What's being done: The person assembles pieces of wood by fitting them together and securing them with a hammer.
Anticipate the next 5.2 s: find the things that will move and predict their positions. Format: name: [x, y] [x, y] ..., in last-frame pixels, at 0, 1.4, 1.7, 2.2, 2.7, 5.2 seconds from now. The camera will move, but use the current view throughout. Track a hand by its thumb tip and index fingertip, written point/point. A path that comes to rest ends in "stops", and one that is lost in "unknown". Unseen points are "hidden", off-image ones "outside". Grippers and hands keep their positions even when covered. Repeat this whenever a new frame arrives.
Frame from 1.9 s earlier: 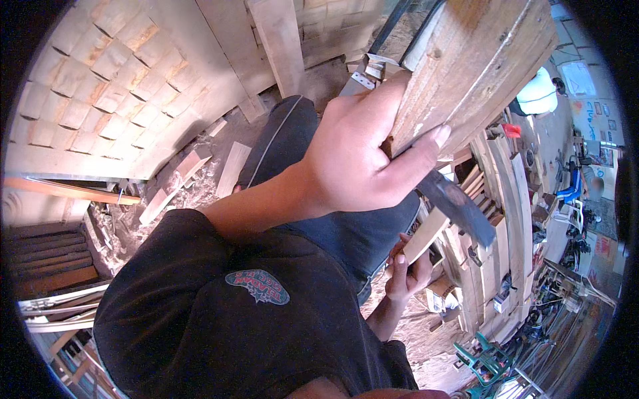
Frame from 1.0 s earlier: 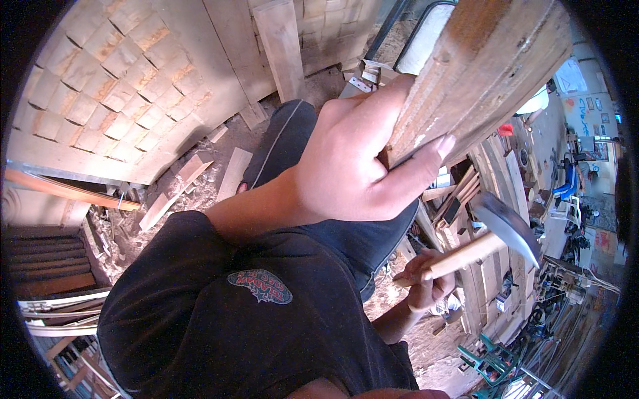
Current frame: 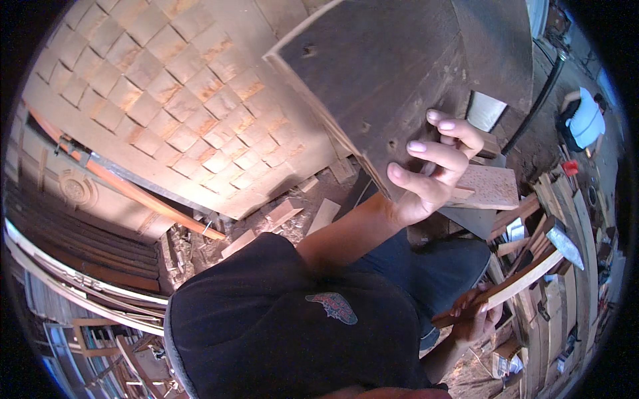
curved slatted wooden box assembly: [399, 85] [386, 86] [363, 109] [361, 86] [366, 79] [436, 174]
hammer with wooden handle: [514, 282] [505, 271] [479, 247] [489, 220] [486, 215] [491, 227]
left hand: [424, 113]/[433, 115] [407, 125]/[410, 126] [383, 133]/[378, 140] [378, 133]/[372, 138] [385, 134]/[386, 139] [402, 194]/[411, 175]
right hand: [487, 308]/[482, 286] [483, 303]/[471, 280] [486, 261]/[468, 253] [479, 230]/[482, 229] [478, 228]/[489, 223] unknown

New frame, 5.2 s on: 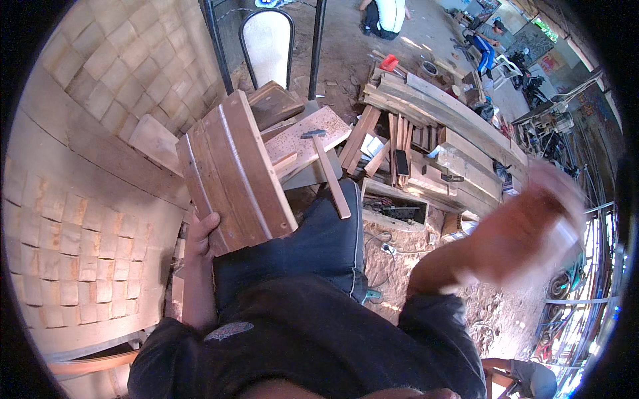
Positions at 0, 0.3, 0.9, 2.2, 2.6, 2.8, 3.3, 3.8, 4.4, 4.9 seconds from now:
curved slatted wooden box assembly: [236, 175] [254, 171] [240, 174] [227, 192] [228, 198] [220, 198] [205, 202] [226, 196] [224, 203] [225, 205]
left hand: [216, 217]/[221, 190] [249, 208]/[236, 188] [253, 212]/[237, 199] [214, 213]/[209, 202] [211, 219]/[206, 208] [201, 216]/[200, 207] [188, 222]/[191, 213] [204, 212]/[206, 204] [209, 223]/[206, 214] [212, 222]/[208, 213]
right hand: [545, 218]/[540, 177] [306, 227]/[289, 228] [265, 226]/[262, 211] [498, 234]/[531, 200] unknown

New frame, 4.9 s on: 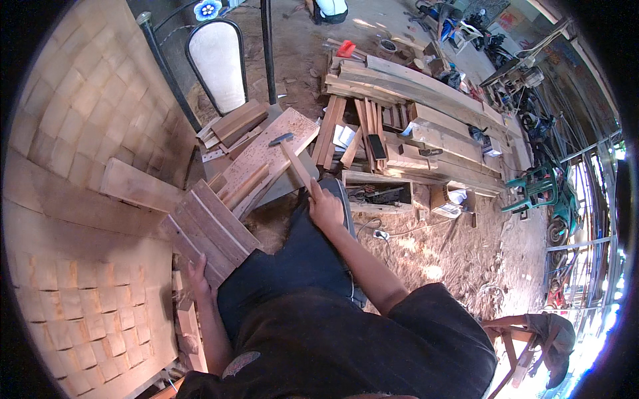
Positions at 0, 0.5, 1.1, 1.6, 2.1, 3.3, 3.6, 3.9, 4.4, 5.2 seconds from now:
curved slatted wooden box assembly: [210, 233] [209, 233] [206, 231] [206, 230] [187, 238] [220, 177] [221, 173] [230, 170] [227, 174] [238, 178]
hammer with wooden handle: [298, 167] [299, 166] [301, 168] [291, 162] [304, 178] stops
left hand: [201, 255]/[195, 245] [202, 255]/[196, 244] [199, 253]/[198, 246] [202, 250]/[201, 241] [187, 260]/[198, 249] [212, 183]/[212, 179] [215, 178]/[216, 172] [226, 177]/[225, 170] [226, 182]/[224, 175] [236, 187]/[234, 178]
right hand: [313, 199]/[315, 178] [313, 199]/[316, 179] [313, 197]/[315, 176] [288, 177]/[295, 163] [259, 178]/[247, 157] [270, 174]/[263, 167] [279, 171]/[270, 165] [282, 168]/[273, 164] [284, 166]/[271, 161] [290, 173]/[279, 170]

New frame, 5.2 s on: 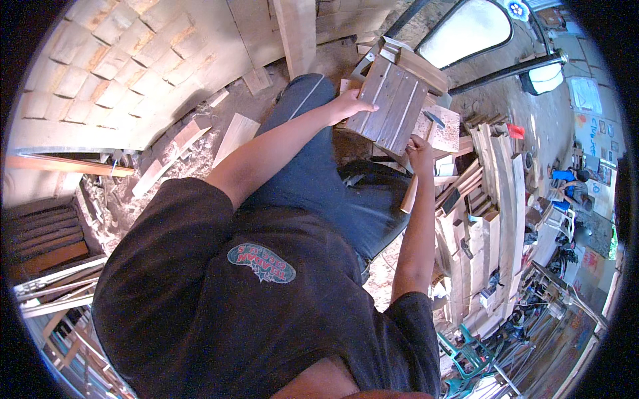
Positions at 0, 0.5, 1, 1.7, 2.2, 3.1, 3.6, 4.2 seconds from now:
curved slatted wooden box assembly: [387, 106] [383, 118] [384, 115] [387, 110] [388, 111] [385, 112] [386, 108] [386, 106]
left hand: [381, 110]/[382, 100] [374, 120]/[374, 112] [375, 120]/[372, 112] [380, 110]/[378, 109] [382, 112]/[379, 110] [375, 108]/[373, 110] [367, 100]/[365, 106] [345, 123]/[351, 114]
right hand: [410, 150]/[407, 137] [405, 156]/[402, 146] [407, 147]/[406, 136] [418, 150]/[416, 139] [418, 148]/[413, 137] [416, 147]/[418, 145] [400, 142]/[401, 143] [401, 141]/[400, 141]

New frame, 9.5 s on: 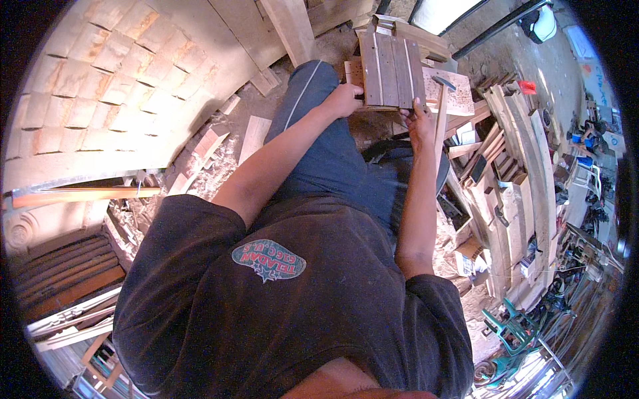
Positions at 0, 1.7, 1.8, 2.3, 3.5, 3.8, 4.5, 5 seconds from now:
narrow curved wooden assembly: [423, 42] [423, 42] [423, 42] [423, 42] [423, 49] [433, 38] [444, 50] [397, 38]
left hand: [360, 103]/[362, 95] [384, 66]/[385, 64] [384, 67]/[385, 65] [380, 68]/[380, 68] [378, 72]/[378, 73] [378, 71]/[377, 72] [377, 71]/[377, 72] [373, 72]/[369, 70]
right hand: [416, 97]/[412, 99] [422, 105]/[418, 109] [424, 107]/[420, 112] [442, 123]/[446, 119] [439, 47]/[443, 57] [462, 39]/[458, 42] [472, 61]/[466, 62] [421, 36]/[426, 47]

